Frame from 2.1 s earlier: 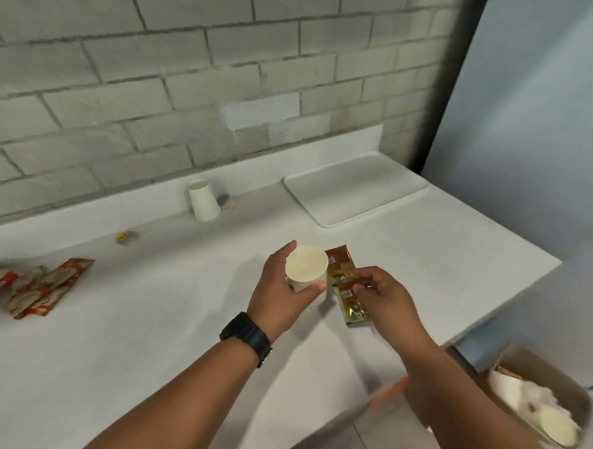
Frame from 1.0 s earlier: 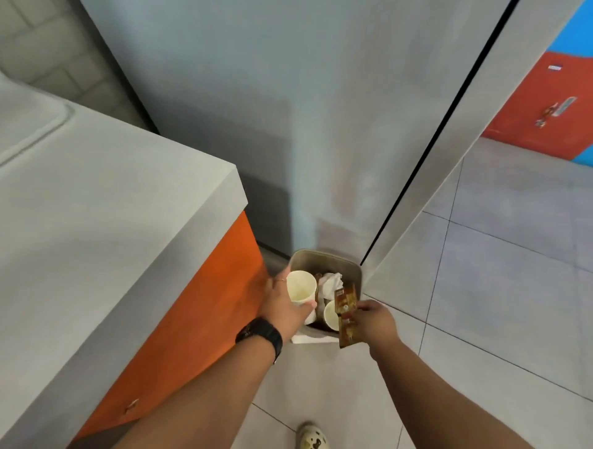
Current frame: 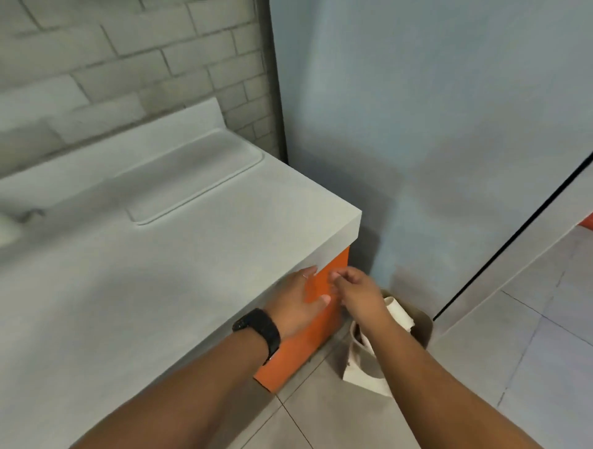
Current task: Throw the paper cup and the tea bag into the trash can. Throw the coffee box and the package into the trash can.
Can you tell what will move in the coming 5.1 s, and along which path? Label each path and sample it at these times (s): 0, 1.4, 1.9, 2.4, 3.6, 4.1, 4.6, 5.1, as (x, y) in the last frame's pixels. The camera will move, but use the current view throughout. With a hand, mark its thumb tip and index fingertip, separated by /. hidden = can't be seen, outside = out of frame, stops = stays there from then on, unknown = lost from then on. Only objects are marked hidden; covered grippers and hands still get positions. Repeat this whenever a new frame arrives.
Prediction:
stacked white paper cups: (7, 230) (7, 230) (5, 224) outside (170, 266) (328, 238) (390, 289) (415, 330)
white tea bag: (35, 216) (35, 216) (41, 221) (47, 220) (223, 263) (350, 252) (418, 297) hidden
left hand: (330, 295)/(317, 264) outside outside outside (141, 270)/(127, 242) (335, 263)/(319, 225) (403, 305)/(385, 271) (381, 316)/(364, 281)
right hand: (332, 274)/(326, 279) outside (7, 221)/(27, 214) (16, 213)/(29, 219) (206, 267)/(203, 266) (334, 259)/(340, 258) (426, 306)/(428, 300) (427, 330)/(425, 322)

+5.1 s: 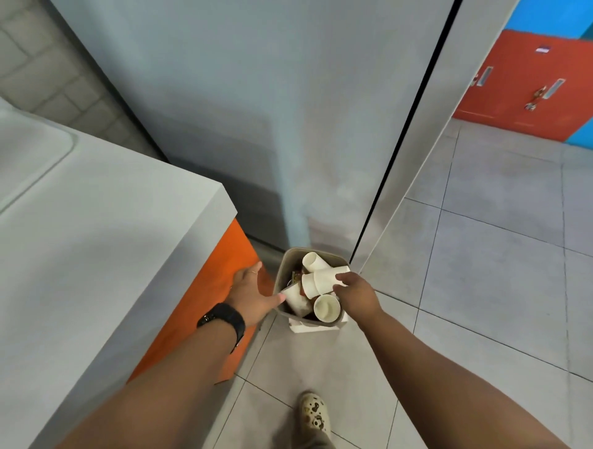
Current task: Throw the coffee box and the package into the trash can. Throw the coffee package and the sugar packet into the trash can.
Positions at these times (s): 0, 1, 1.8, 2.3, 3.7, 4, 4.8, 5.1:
left hand: (284, 293)/(260, 259) outside unknown
right hand: (335, 287)/(333, 277) outside outside outside outside outside outside outside

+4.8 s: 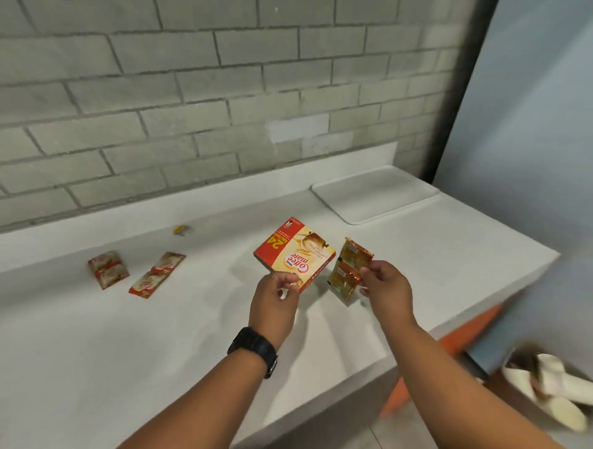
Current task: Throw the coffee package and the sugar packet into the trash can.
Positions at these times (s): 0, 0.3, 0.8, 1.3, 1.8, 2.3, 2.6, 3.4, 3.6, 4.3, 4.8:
Coffee-mate box: (295, 253) (368, 271) (458, 275) (528, 322) (512, 358) (550, 381) (536, 378) (534, 364) stops
coffee creamer sachet strip: (349, 269) (441, 283) (534, 307) outside (563, 356) hidden hidden hidden hidden hidden hidden
left hand: (295, 285)/(298, 278) (386, 306)/(391, 299) (470, 300)/(479, 296) (549, 335)/(566, 334) (536, 351)/(552, 350) (563, 363)/(564, 359) (554, 366)/(546, 360) (542, 349)/(531, 341) (553, 340)/(542, 331) (454, 310)/(456, 304) (290, 337)/(288, 325)
right hand: (364, 269)/(360, 270) (463, 284)/(462, 285) (556, 314)/(550, 310) outside (589, 375)/(587, 375) outside (580, 356)/(579, 347) (553, 354)/(561, 342) (551, 342)/(543, 339) (471, 292)/(461, 295) (335, 312)/(329, 312)

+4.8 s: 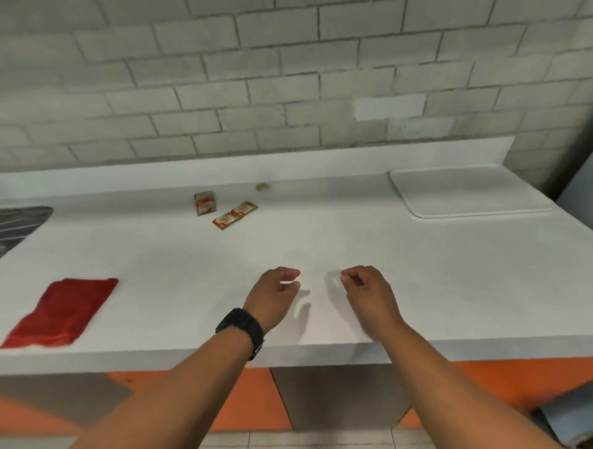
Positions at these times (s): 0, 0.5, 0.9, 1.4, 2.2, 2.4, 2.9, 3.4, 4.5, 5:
coffee creamer sachet strip: (234, 215) (234, 215) (234, 215) (239, 214) (213, 201) (216, 199) (236, 203) (335, 229) outside outside
short coffee creamer sachet strip: (205, 203) (205, 203) (205, 203) (205, 203) (209, 208) (216, 212) (243, 218) (338, 251) hidden hidden
small packet with yellow tag: (262, 186) (262, 186) (262, 186) (262, 186) (256, 201) (257, 204) (275, 218) (363, 243) outside outside
left hand: (297, 280)/(300, 271) (247, 246)/(245, 238) (233, 220)/(227, 217) (235, 220)/(221, 216) (208, 204)/(194, 194) (209, 201)/(193, 191) (234, 203)/(227, 192) (329, 227)/(332, 214) outside outside
right hand: (345, 276)/(342, 276) (293, 243)/(290, 243) (275, 228)/(273, 229) (257, 199)/(256, 198) (248, 195)/(251, 191) (253, 197)/(254, 199) (270, 210)/(268, 211) (363, 241)/(358, 238) outside outside

